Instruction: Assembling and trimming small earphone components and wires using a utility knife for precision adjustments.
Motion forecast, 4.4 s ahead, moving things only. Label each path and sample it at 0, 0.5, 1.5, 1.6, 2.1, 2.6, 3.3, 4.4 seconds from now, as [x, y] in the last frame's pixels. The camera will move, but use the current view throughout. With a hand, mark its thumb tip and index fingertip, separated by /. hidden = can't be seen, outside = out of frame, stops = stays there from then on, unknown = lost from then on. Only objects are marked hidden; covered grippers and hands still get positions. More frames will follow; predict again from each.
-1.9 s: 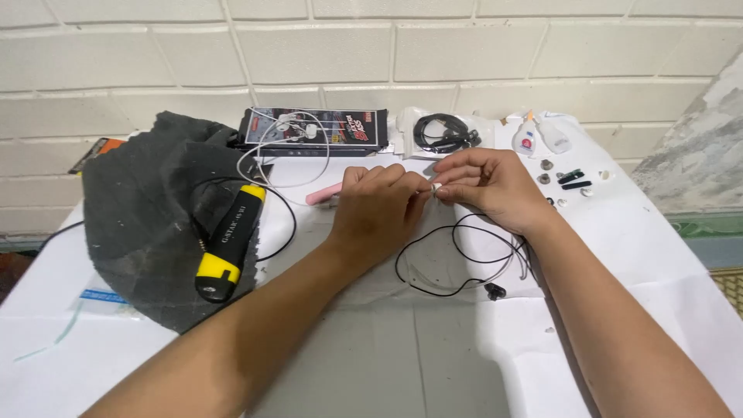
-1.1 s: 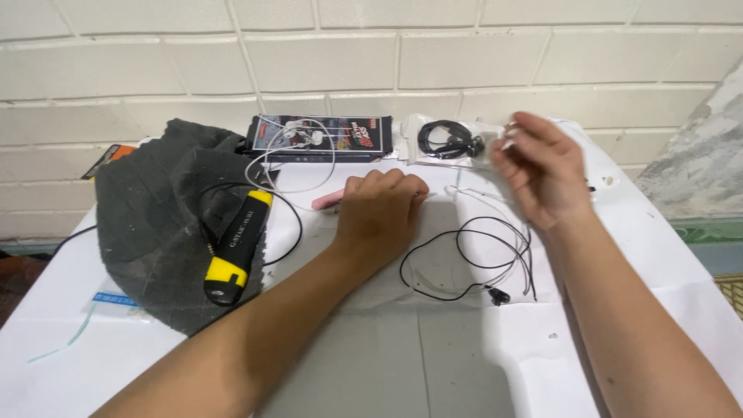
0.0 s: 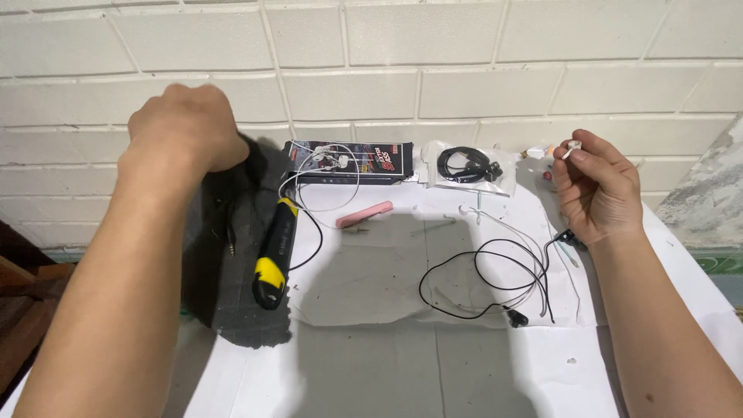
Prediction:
dark grey cloth: [232, 238] [258, 139] [362, 235] [361, 235] [359, 240] [361, 236] [356, 237] [359, 231]
small white earbud housing: [572, 146] [571, 149] hidden hidden hidden hidden [460, 194] hidden
left hand: [231, 151]/[209, 130] [161, 23]/outside [429, 228]/[451, 206] [429, 227]/[451, 209] [426, 212]/[419, 197] [441, 210]/[442, 205] [426, 200]/[433, 178] [440, 221]/[432, 204]
right hand: [572, 156]/[577, 138] [572, 159]/[574, 140] [468, 218]/[465, 202] [467, 222]/[463, 204] [473, 216]/[477, 192] [468, 218]/[469, 207] [463, 198]/[468, 181] [456, 226]/[452, 215]

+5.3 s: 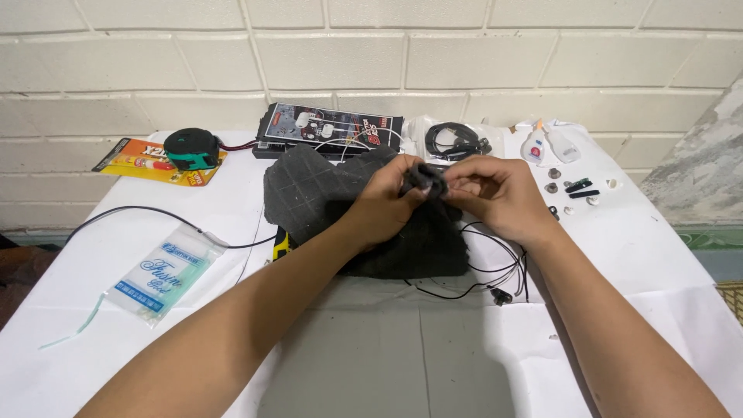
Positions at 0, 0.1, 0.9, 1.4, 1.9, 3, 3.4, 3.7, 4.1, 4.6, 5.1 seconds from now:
dark grey cloth: [348, 209] [348, 208] [351, 205] [354, 209] [355, 208] [355, 208] [354, 145] [207, 56] [238, 121] [197, 111] [226, 129]
small white earbud housing: hidden [440, 193] [515, 137] [514, 165] hidden hidden hidden hidden hidden hidden hidden
white earphone cable: [337, 143] [337, 143] [337, 143] [337, 143] [337, 143] [337, 143] [337, 143] [337, 143] [337, 143] [337, 143] [344, 162]
left hand: [426, 193]/[430, 178] [429, 179]/[430, 169] [422, 174]/[411, 165] [432, 180]/[425, 171] [430, 180]/[423, 172] [432, 183]/[427, 174] [321, 51]/[318, 60] outside [268, 65]/[205, 15] [326, 93]/[281, 34] [407, 198]/[419, 168]
right hand: [445, 196]/[443, 177] [442, 205]/[441, 188] [517, 148]/[530, 140] [525, 173]/[518, 162] [566, 156]/[555, 150] [602, 140]/[594, 132] [583, 151]/[574, 146] [551, 152]/[546, 150] [535, 163]/[530, 155] [531, 165]/[523, 156] [495, 175]/[489, 162]

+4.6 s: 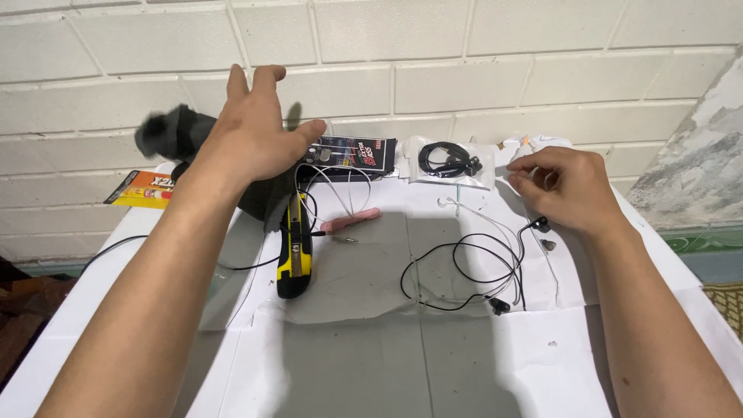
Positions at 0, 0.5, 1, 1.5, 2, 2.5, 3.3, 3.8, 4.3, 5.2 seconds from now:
dark grey cloth: [203, 145] [230, 160] stops
small white earbud housing: hidden hidden [459, 212] [623, 134] [445, 200] hidden hidden hidden hidden hidden
white earphone cable: [337, 192] [342, 196] [346, 200] [339, 249] [425, 206] [427, 201] stops
left hand: [321, 124]/[279, 73] [402, 216]/[411, 187] [403, 276]/[408, 271] [408, 213]/[428, 215] [419, 205]/[424, 205] [416, 198]/[422, 202] [411, 203]/[415, 200] [412, 193]/[413, 202] stops
right hand: [518, 180]/[510, 171] [484, 191]/[479, 179] [438, 223]/[431, 216] [640, 112]/[627, 113] [446, 221]/[441, 185] [447, 200]/[444, 185] [442, 192]/[440, 189] [439, 187]/[439, 197] [438, 191]/[435, 198] [440, 194]/[431, 191]

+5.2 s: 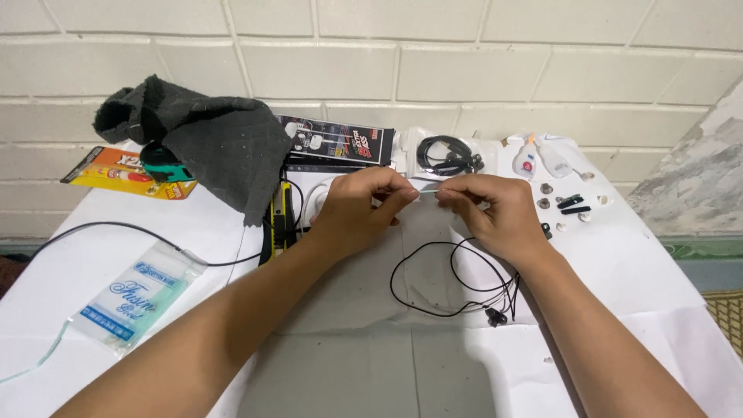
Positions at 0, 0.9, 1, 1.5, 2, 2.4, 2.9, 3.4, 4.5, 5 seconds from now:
small white earbud housing: hidden hidden hidden hidden [440, 193] [446, 174] [436, 187] [430, 195] stops
white earphone cable: [426, 192] [419, 191] [416, 191] [401, 188] [406, 199] [401, 190] [402, 189] [407, 196] stops
clear bag of black earphones: [448, 156] [448, 156] [448, 156] [442, 162] [442, 177] stops
right hand: [443, 191]/[433, 187] [443, 194]/[431, 188] [444, 194]/[429, 187] [442, 213]/[443, 198] [441, 197]/[441, 181] [450, 181]/[447, 160] [439, 199]/[433, 177] [433, 206]/[425, 186] stops

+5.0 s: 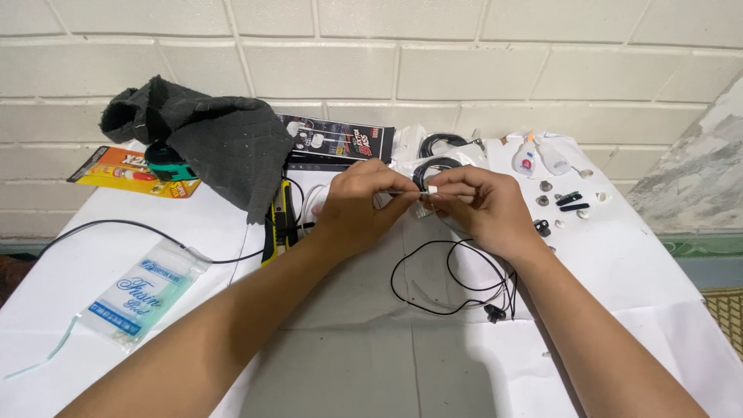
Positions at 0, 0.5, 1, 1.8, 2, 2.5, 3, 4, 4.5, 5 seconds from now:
small white earbud housing: [432, 189] [518, 133] [461, 206] [450, 187] [451, 185] [441, 210] [433, 208] [425, 209] [426, 209] hidden
white earphone cable: [409, 193] [326, 197] [336, 193] [333, 190] [334, 191] [421, 211] stops
left hand: [412, 191]/[415, 192] [423, 196]/[419, 199] [426, 225]/[422, 216] [417, 213]/[410, 208] [417, 214]/[411, 210] [411, 209]/[412, 203] [417, 212]/[412, 206] [418, 203]/[409, 201] [418, 201]/[409, 201] [412, 202]/[413, 197]
right hand: [437, 203]/[430, 184] [520, 141]/[525, 124] [459, 219]/[447, 202] [446, 196]/[447, 182] [449, 196]/[450, 183] [441, 220]/[435, 208] [433, 225]/[425, 205] [433, 208]/[428, 205] [429, 208]/[428, 205] [434, 202]/[430, 201]

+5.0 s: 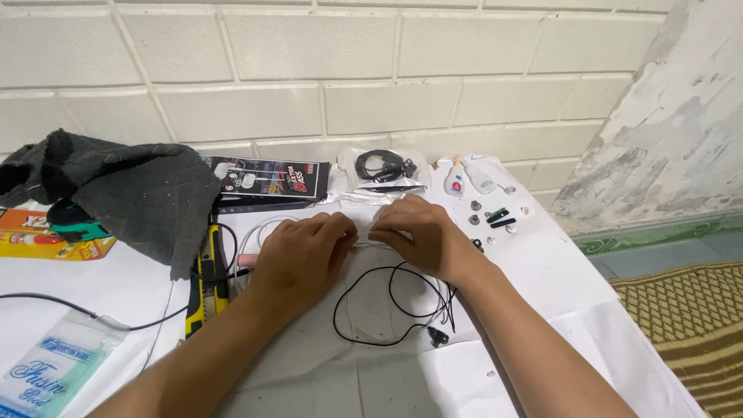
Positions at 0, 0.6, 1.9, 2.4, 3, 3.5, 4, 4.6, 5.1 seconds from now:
right hand: [369, 233]/[365, 233] [367, 234]/[364, 233] [374, 232]/[367, 232] [378, 230]/[372, 233] [377, 233]/[371, 233] [377, 233]/[367, 230] [381, 233]/[371, 228] [470, 213]/[466, 199] [483, 203]/[473, 191]

